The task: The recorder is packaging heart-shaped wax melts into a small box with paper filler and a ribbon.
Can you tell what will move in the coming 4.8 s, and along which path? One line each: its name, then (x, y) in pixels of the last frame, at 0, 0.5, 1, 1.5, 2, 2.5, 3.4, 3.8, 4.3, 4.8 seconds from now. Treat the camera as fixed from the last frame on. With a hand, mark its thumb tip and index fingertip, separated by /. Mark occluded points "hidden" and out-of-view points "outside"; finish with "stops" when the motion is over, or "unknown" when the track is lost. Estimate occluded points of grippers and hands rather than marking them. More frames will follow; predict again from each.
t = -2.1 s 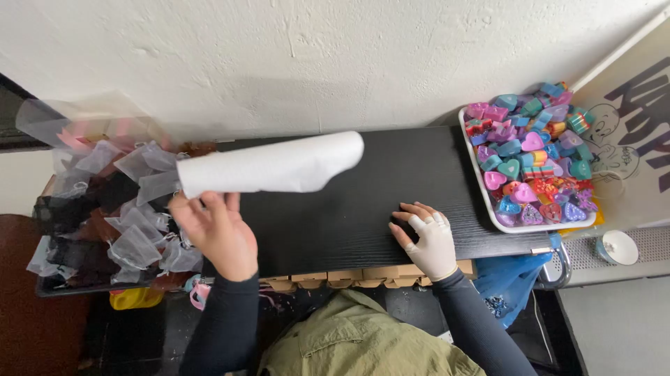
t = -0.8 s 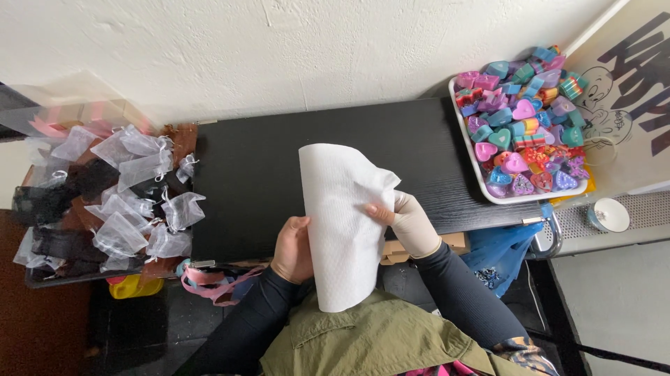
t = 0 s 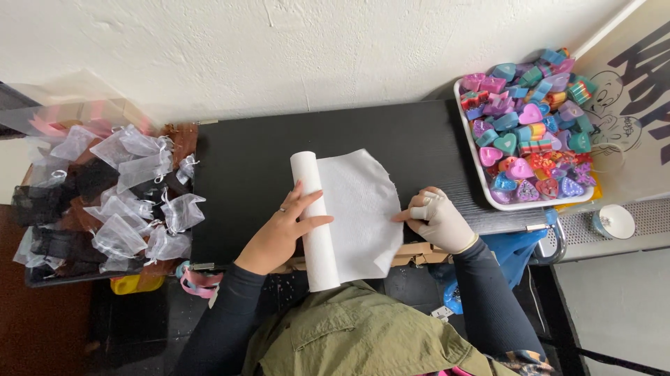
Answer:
white paper towel roll: (314, 221) (288, 215) (305, 232) (295, 239) (289, 226) (218, 248) (234, 225) (171, 234) (109, 113) (128, 103)
white paper towel sheet: (360, 215) (346, 218) (372, 222) (372, 231) (376, 225) (387, 204) (397, 206) (423, 176) (390, 197) (388, 198)
left hand: (301, 222)/(328, 221) (310, 208)/(283, 207) (319, 202)/(298, 186) (319, 199)/(280, 165) (301, 197)/(278, 166) (209, 239)/(151, 213) (208, 208)/(159, 195) (143, 225)/(60, 235) (128, 114)/(54, 107) (154, 103)/(90, 75)
right hand: (408, 224)/(397, 220) (320, 212)/(319, 176) (352, 220)/(351, 186) (322, 202)/(314, 168) (323, 179)/(326, 149) (343, 154)/(350, 124) (340, 215)/(360, 166) (366, 186)/(392, 136) (335, 210)/(352, 158) (335, 207)/(350, 159)

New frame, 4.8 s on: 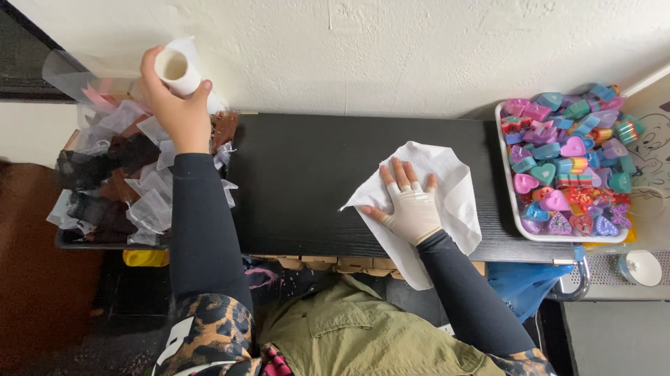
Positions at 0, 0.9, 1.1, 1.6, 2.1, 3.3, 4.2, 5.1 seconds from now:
white paper towel roll: (188, 79) (238, 75) stops
white paper towel sheet: (417, 211) (401, 213) (397, 218) (383, 229) (401, 234) (418, 245) (404, 242) (400, 243)
left hand: (210, 84)/(160, 48) (369, 199)/(347, 168) (363, 201)/(355, 190) (348, 211)/(342, 197) (333, 212)/(347, 215) (336, 227)/(351, 230) (360, 231)/(366, 194) (377, 236)/(375, 232)
right hand: (363, 211)/(384, 167) (362, 234)/(360, 189) (386, 212)/(380, 196) (418, 222)/(445, 203) (453, 236)/(455, 219) (499, 222)/(489, 217) (462, 241)/(475, 227) (412, 256)/(415, 245)

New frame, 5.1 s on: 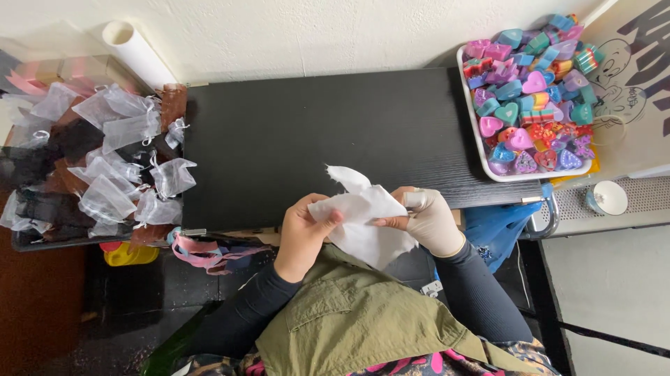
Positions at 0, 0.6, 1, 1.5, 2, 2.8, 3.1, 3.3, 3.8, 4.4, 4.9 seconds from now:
white paper towel sheet: (364, 217) (361, 216) (351, 196) (354, 222) (358, 240) (404, 218) (440, 185) (435, 152) (289, 220) (311, 104) (353, 231)
left hand: (338, 214)/(338, 209) (332, 188)/(331, 187) (320, 176)/(302, 163) (340, 211)/(289, 165) (326, 216)/(287, 160) (348, 223)/(329, 174) (274, 196)/(268, 180) (233, 205)/(231, 195) (214, 200)/(215, 192) (229, 208)/(230, 202) (227, 203)/(229, 198)
right hand: (379, 228)/(381, 217) (379, 228)/(375, 210) (384, 221)/(379, 211) (375, 215)/(364, 210) (387, 209)/(383, 213) (412, 213)/(408, 192) (411, 200)/(417, 166) (395, 158)/(413, 134) (301, 240)/(266, 236) (292, 127)/(282, 96) (357, 235)/(340, 240)

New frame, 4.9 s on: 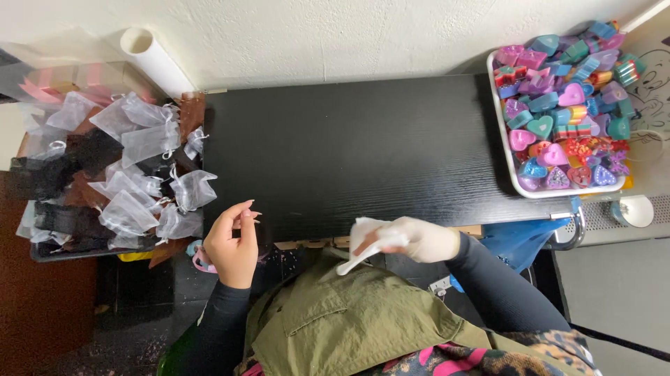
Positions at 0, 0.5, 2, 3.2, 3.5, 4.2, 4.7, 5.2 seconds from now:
white paper towel sheet: (372, 240) (400, 232) (448, 186) (485, 182) stops
small brown cardboard box: hidden hidden hidden (452, 236) (471, 239) (490, 250) (400, 196) (381, 167)
left hand: (246, 209)/(248, 204) (391, 246)/(389, 221) (348, 227)/(356, 226) (342, 232)/(350, 233) (340, 231)/(346, 232) (356, 242)/(357, 245) (397, 277)/(369, 217) (357, 222)/(345, 182)
right hand: (380, 250)/(361, 254) (428, 213)/(407, 205) (428, 208)/(444, 186) (434, 235)/(459, 226) (452, 246)/(483, 237) (569, 308)/(542, 240) (400, 273)/(397, 233) (477, 264)/(514, 273)

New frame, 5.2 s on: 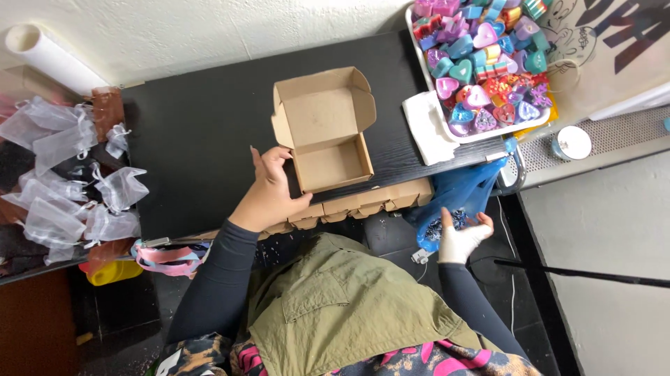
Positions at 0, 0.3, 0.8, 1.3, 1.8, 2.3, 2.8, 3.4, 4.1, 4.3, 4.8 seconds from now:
bunch of dark shredded paper filler: hidden hidden hidden hidden (421, 223) (419, 219) (416, 221) (407, 216) (444, 215) (461, 212) (486, 206)
left hand: (312, 195)/(288, 156) (296, 204)/(264, 180) (369, 251)/(368, 243) (398, 252)/(400, 235) (398, 247)/(395, 214) (397, 243)/(397, 212) (394, 241)/(397, 211) (393, 229)/(389, 220) (405, 229)/(402, 228) (408, 229)/(407, 230) (399, 228)/(395, 229)
right hand: (444, 211)/(480, 212) (417, 212)/(423, 214) (420, 219)/(417, 223) (408, 220)/(402, 224) (432, 226)/(450, 215) (404, 230)/(417, 220) (422, 230)/(429, 220) (409, 215)/(404, 207) (469, 205)/(453, 206) (471, 189)/(463, 206) (491, 192)/(485, 196)

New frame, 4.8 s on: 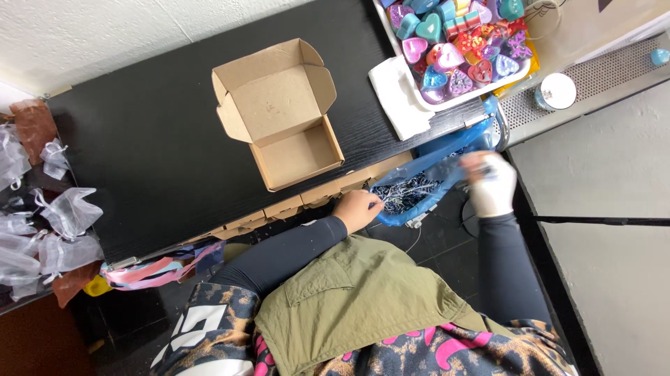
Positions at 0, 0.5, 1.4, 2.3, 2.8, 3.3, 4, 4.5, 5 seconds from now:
blue plastic bag: (431, 180) (435, 174) (419, 168) stops
bunch of dark shredded paper filler: (467, 171) (397, 197) (370, 199) (307, 143) (290, 154) stops
left hand: (383, 205)/(379, 206) (383, 210)/(383, 189) (354, 164)/(397, 176) (318, 147)/(307, 112) (294, 176)/(282, 166) (296, 189)/(270, 180) (294, 190)/(269, 175) (294, 183)/(273, 174) (296, 197)/(278, 177)
right hand: (471, 155)/(465, 160) (403, 192)/(404, 189) (371, 183)/(370, 161) (371, 164)/(385, 127) (324, 188)/(315, 154) (330, 193)/(325, 159) (327, 193)/(325, 156) (318, 198)/(311, 156) (308, 190)/(298, 153)

